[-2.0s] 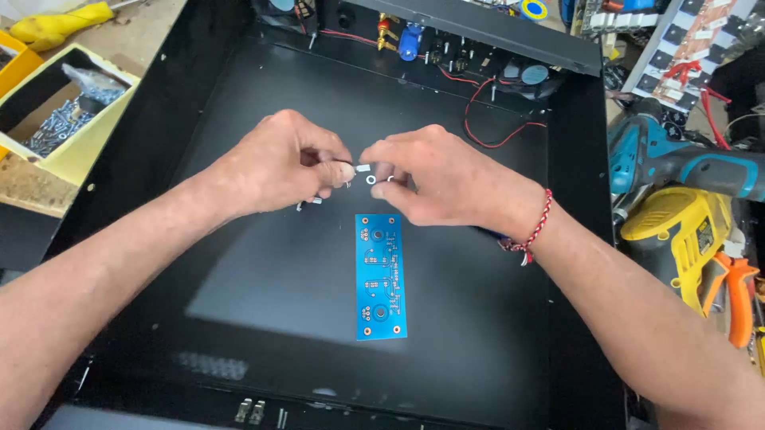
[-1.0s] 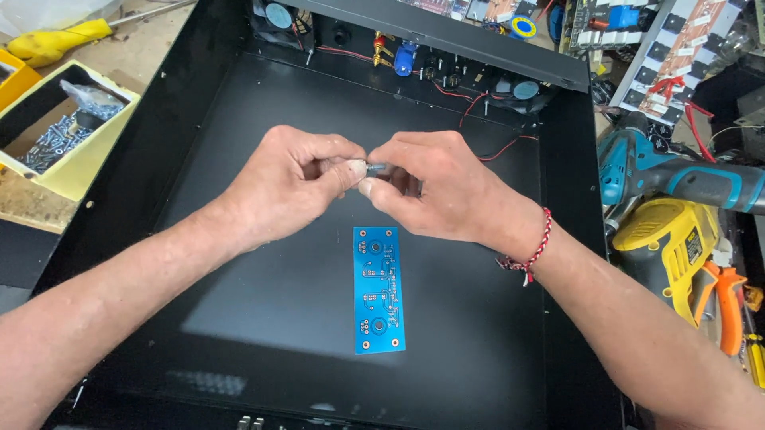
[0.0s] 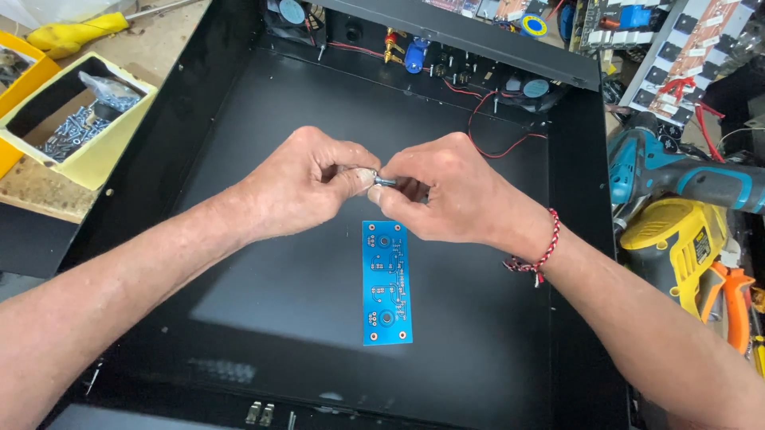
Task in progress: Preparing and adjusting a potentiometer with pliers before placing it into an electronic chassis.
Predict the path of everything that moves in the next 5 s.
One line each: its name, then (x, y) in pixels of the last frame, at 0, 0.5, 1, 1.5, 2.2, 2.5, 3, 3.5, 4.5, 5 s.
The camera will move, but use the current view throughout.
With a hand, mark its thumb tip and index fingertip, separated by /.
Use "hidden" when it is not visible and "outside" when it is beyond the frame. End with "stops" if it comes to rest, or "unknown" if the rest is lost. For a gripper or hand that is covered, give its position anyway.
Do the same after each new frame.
metal potentiometer: (380, 180) (379, 172) (381, 173) (383, 164) (386, 132) (379, 129) (388, 152) (393, 159) (400, 192) (386, 157)
blue-handled flush cutters: hidden hidden hidden hidden (455, 204) (459, 188) (450, 183) (444, 195) (449, 230) (456, 192)
left hand: (360, 175)/(386, 181) (360, 173)/(384, 177) (366, 171)/(386, 174) (361, 159)/(382, 161) (389, 141)/(384, 128) (380, 144)/(368, 132) (381, 160)/(369, 168) (378, 161)/(359, 190) (384, 194)/(349, 224) (389, 165)/(363, 184)
right hand: (386, 188)/(381, 195) (389, 195)/(377, 187) (387, 182)/(385, 187) (385, 171)/(400, 185) (462, 244)/(479, 199) (476, 205)/(493, 211) (437, 205)/(471, 194) (428, 217)/(461, 203) (428, 246)/(471, 249) (440, 209)/(478, 196)

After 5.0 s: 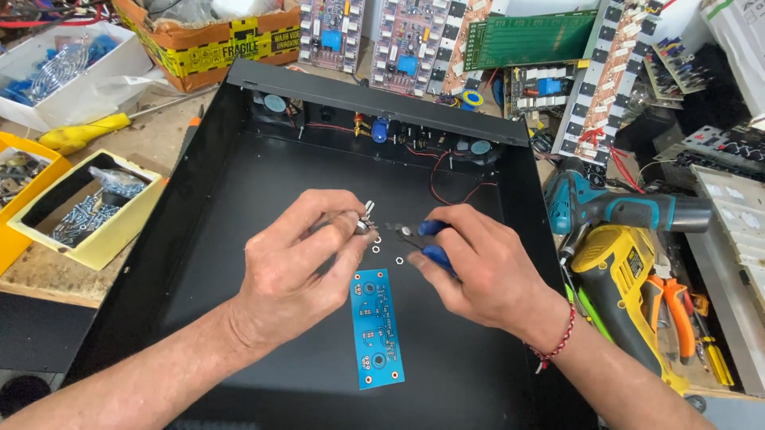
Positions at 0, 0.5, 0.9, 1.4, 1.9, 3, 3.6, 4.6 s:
right hand: (411, 255)/(440, 242) (405, 253)/(436, 240) (405, 256)/(436, 243) (405, 255)/(440, 247) (405, 264)/(432, 257) (412, 251)/(432, 234) (407, 255)/(435, 248) (407, 254)/(434, 247)

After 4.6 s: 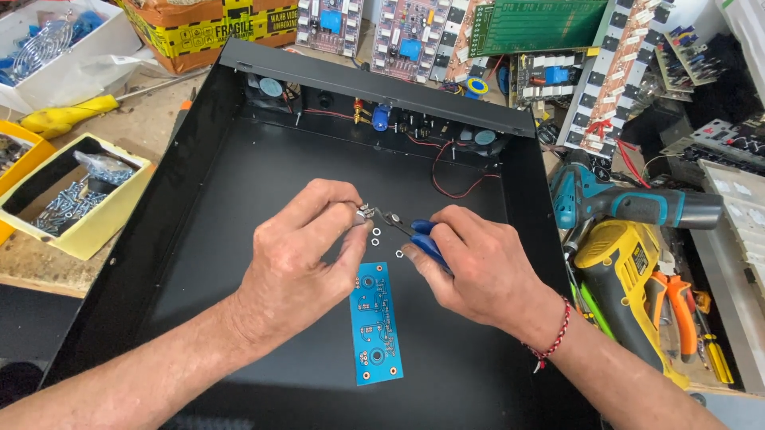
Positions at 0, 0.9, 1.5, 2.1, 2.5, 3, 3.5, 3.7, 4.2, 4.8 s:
metal potentiometer: (363, 213) (368, 215) (376, 233) (382, 240) (378, 230) (384, 242) (400, 268) (395, 266) (385, 261) (345, 271)
blue-handled flush cutters: (415, 233) (416, 239) (429, 264) (436, 258) (436, 233) (431, 252) (458, 269) stops
left hand: (357, 214)/(352, 229) (363, 218)/(358, 229) (363, 227)/(351, 253) (373, 235)/(373, 245) (367, 226)/(374, 224) (374, 239)/(391, 232) (380, 249)/(404, 258) (379, 250)/(404, 262) (374, 263)/(394, 238) (332, 281)/(360, 253)
right hand: (408, 248)/(436, 240) (407, 253)/(440, 252) (420, 284)/(442, 310) (429, 278)/(435, 300) (432, 247)/(462, 246) (419, 261)/(445, 256) (405, 273)/(386, 276) (405, 276)/(380, 275) (403, 265)/(390, 247) (668, 280)/(703, 311)

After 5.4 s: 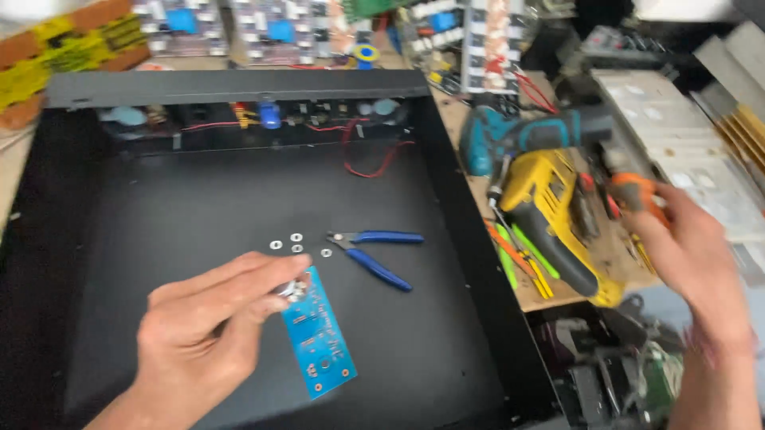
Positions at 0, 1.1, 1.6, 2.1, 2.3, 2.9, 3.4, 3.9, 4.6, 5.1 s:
metal potentiometer: (290, 289) (237, 312) (236, 310) (236, 313) (239, 311) (247, 309) (260, 300) (270, 286) (284, 269) (282, 274)
orange-handled pliers: (633, 193) (355, 318) (397, 335) (312, 345) (407, 320) (485, 266) (596, 195) (598, 227) (588, 196) (581, 218)
left hand: (279, 287)/(298, 268) (222, 299)/(272, 277) (226, 298)/(277, 283) (223, 306)/(280, 283) (227, 297)/(277, 285) (236, 293)/(279, 283) (249, 303)/(281, 272) (267, 297)/(282, 261) (277, 284)/(285, 260) (288, 287)/(283, 267)
right hand: (631, 213)/(632, 192) (367, 342)/(359, 291) (396, 347)/(411, 307) (358, 350)/(327, 309) (403, 332)/(410, 287) (450, 277)/(496, 229) (577, 214)/(624, 169) (594, 252)/(621, 218) (582, 212)/(599, 189) (398, 283)/(416, 254)

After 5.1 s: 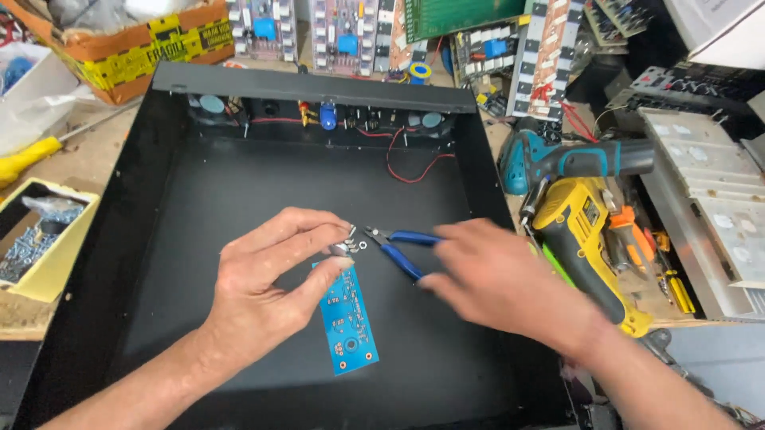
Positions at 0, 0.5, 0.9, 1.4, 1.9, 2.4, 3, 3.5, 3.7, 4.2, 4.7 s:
metal potentiometer: (343, 244) (321, 229) (317, 238) (323, 248) (323, 255) (326, 258) (328, 259) (328, 259) (328, 258) (328, 257) (319, 246)
blue-handled flush cutters: (398, 245) (392, 228) (363, 249) (362, 258) (364, 260) (366, 255) (360, 259) (362, 260) (364, 260) (363, 262) (382, 239)
left hand: (346, 256)/(345, 237) (322, 240)/(320, 237) (311, 242)/(309, 247) (317, 252)/(308, 258) (317, 262)/(309, 266) (313, 258)/(310, 267) (315, 261)/(310, 269) (318, 259)/(312, 268) (317, 260)/(313, 268) (319, 257)/(315, 262) (309, 247)/(309, 250)
right hand: (432, 278)/(452, 254) (411, 245)/(421, 242) (393, 253)/(421, 234) (394, 255)/(428, 253) (400, 258)/(433, 255) (398, 264)/(422, 243) (393, 270)/(427, 257) (394, 266)/(433, 258) (396, 262)/(434, 260) (392, 261)/(437, 267) (405, 255)/(427, 234)

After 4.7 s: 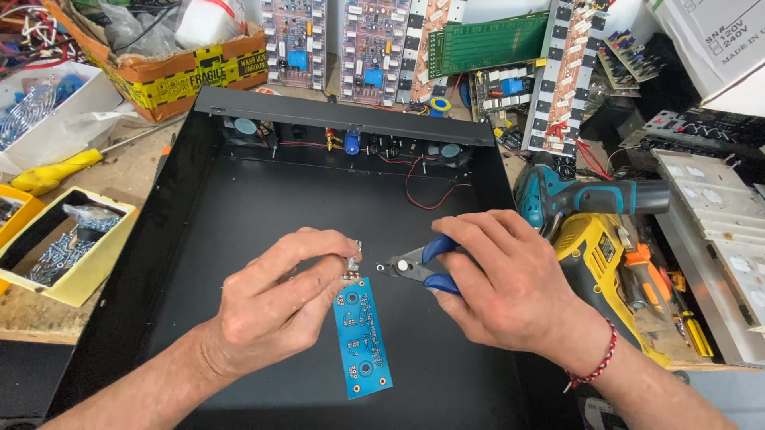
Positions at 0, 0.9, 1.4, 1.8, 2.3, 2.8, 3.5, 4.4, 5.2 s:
metal potentiometer: (351, 268) (353, 260) (358, 266) (357, 267) (357, 268) (358, 267) (335, 235) (303, 231) hidden
metal potentiometer: hidden hidden hidden hidden hidden hidden hidden (299, 285) (365, 245)
blue-handled flush cutters: (427, 266) (408, 267) (407, 270) (407, 272) (405, 276) (405, 277) (416, 250) (422, 254) (427, 263)
left hand: (341, 268)/(341, 271) (349, 265)/(348, 263) (349, 265)/(355, 268) (347, 266)/(351, 268) (349, 265)/(346, 274) (351, 265)/(349, 269) (321, 240)/(330, 233) (288, 293)/(297, 287) (369, 266)/(363, 247)
right hand: (431, 281)/(452, 262) (413, 291)/(426, 272) (417, 288)/(448, 271) (419, 291)/(450, 275) (417, 288)/(450, 282) (418, 278)/(455, 288) (421, 274)/(443, 258) (440, 274)/(447, 265) (429, 291)/(438, 268)

